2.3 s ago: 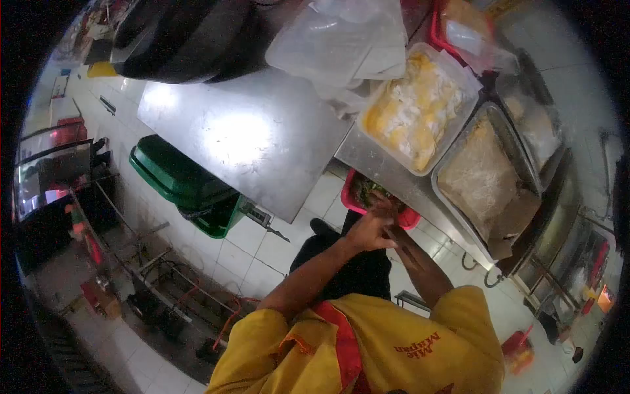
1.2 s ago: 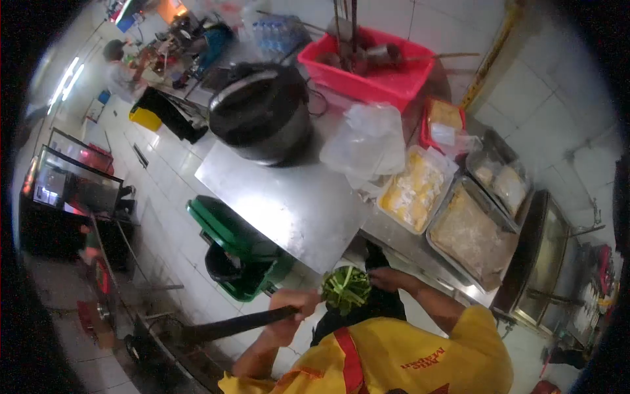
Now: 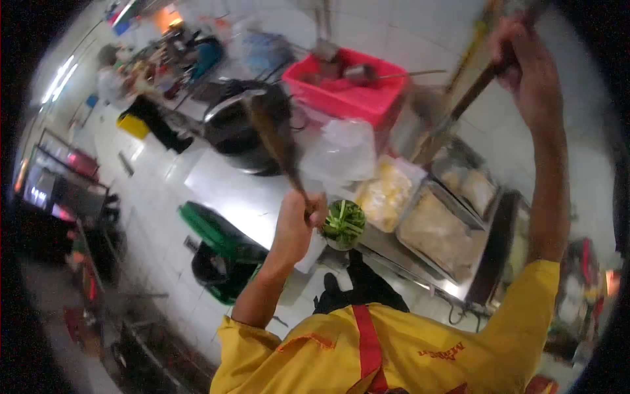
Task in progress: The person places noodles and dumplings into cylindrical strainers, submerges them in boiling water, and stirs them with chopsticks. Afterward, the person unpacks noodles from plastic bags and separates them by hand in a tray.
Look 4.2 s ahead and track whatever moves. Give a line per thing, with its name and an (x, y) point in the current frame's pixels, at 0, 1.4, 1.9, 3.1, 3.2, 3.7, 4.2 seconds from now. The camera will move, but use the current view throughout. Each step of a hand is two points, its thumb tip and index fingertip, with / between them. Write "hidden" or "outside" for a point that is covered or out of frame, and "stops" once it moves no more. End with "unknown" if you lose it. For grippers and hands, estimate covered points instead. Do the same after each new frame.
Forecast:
long-handled cylindrical strainer with greens: (341, 223) (530, 258) (515, 246) stops
long-handled cylindrical metal strainer: (429, 133) (567, 269) (540, 245) (521, 243) stops
left hand: (291, 186)/(307, 219) (561, 235)/(553, 242) (540, 233)/(534, 239) (536, 238)/(534, 236) (528, 245)/(526, 246) (397, 321)/(387, 323) (346, 319)/(347, 319)
right hand: (518, 27)/(501, 36) (592, 264)/(589, 261) (564, 242)/(562, 244) (588, 284)/(594, 276) (581, 308)/(583, 302) (425, 375)/(422, 374) (450, 334)/(451, 331)

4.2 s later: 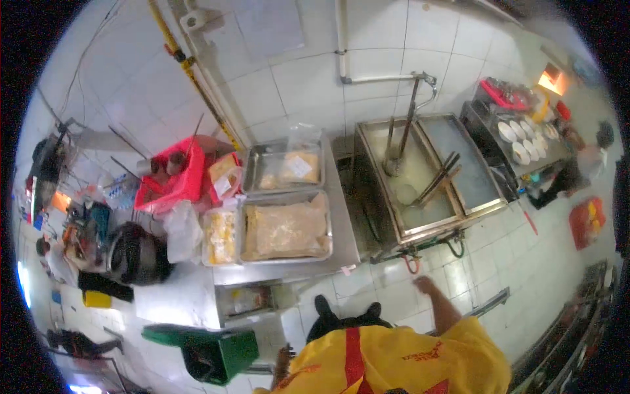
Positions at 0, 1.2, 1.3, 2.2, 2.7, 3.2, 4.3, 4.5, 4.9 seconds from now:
left hand: (285, 342)/(292, 341) (316, 319)/(321, 323) (317, 320)/(322, 324) (319, 334)/(323, 336) (319, 342)/(317, 344) (291, 324)/(297, 331) (283, 308)/(287, 317) (295, 308)/(299, 316) (304, 315)/(307, 324)
right hand: (413, 285)/(412, 282) (427, 76)/(426, 74) (426, 74)/(427, 73) (426, 76)/(426, 74) (427, 80)/(425, 73) (449, 70)/(446, 63) (438, 100)/(436, 83) (429, 91)/(428, 76) (427, 88)/(425, 73)

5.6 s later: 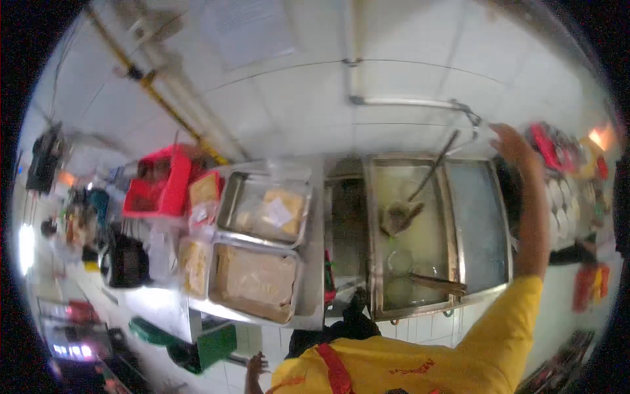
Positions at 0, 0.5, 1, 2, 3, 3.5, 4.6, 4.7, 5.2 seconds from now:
clear plastic bag of noodles: (204, 200) (204, 200) (201, 200) (206, 212) (191, 216) (189, 216) (215, 213) (208, 212) (205, 208)
bundle of raw yellow noodles: hidden hidden hidden hidden (204, 214) (245, 276) stops
left hand: (259, 351)/(265, 357) (215, 326)/(221, 333) (179, 230)/(177, 225) (160, 202)/(163, 200) (163, 206)/(166, 207) (163, 205)/(166, 205) (205, 204)/(205, 201) (200, 205)/(201, 202) (205, 211)/(205, 201)
right hand: (493, 141)/(493, 124) (304, 352)/(298, 312) (197, 310)/(209, 293) (204, 219)/(206, 216) (179, 219)/(187, 207) (224, 258)/(229, 246) (203, 202)/(209, 193) (199, 201)/(204, 190) (262, 223)/(274, 218)

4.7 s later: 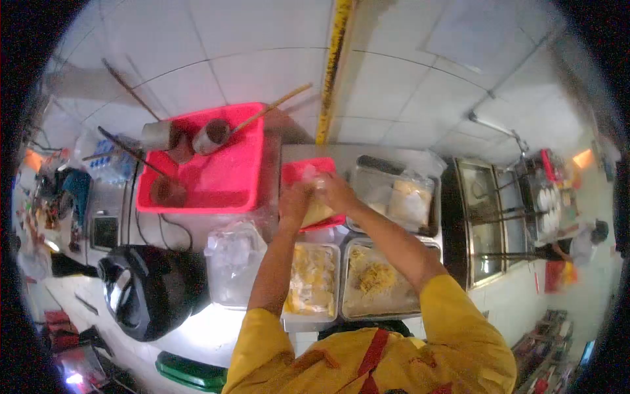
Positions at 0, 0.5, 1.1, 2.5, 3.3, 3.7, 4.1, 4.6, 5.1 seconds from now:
bundle of raw yellow noodles: (376, 277) (376, 277) (376, 277) (376, 277) (376, 277) (387, 276) (396, 275) (396, 281) (389, 278)
left hand: (319, 196)/(310, 192) (374, 208)/(369, 194) (378, 207)/(389, 203) (397, 219)/(396, 201) (410, 229)/(405, 211) (378, 282)/(378, 267) (393, 273)/(397, 270) (401, 282)/(401, 284) (386, 276)/(393, 271)
right hand: (319, 191)/(323, 176) (409, 218)/(414, 212) (426, 196)/(423, 187) (410, 179)/(420, 194) (407, 183)/(406, 188) (414, 257)/(413, 248) (418, 288)/(416, 272) (408, 286)/(407, 277) (417, 289)/(413, 275)

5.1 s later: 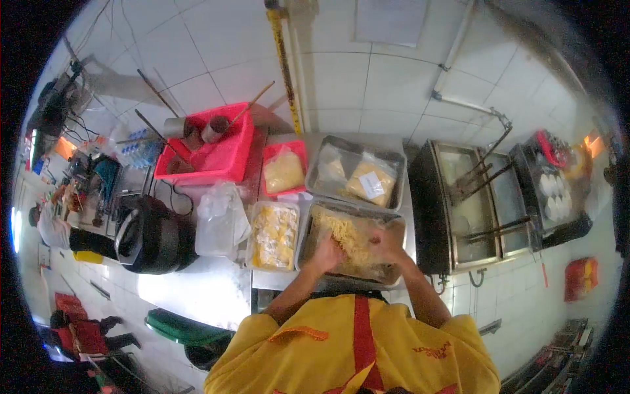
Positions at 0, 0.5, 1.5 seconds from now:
bundle of raw yellow noodles: (349, 240) (362, 249) (347, 247)
left hand: (337, 230)/(348, 229) (340, 242)/(336, 235) (321, 244)/(323, 244)
right hand: (365, 242)/(365, 231) (372, 250)/(367, 240) (352, 253)/(357, 234)

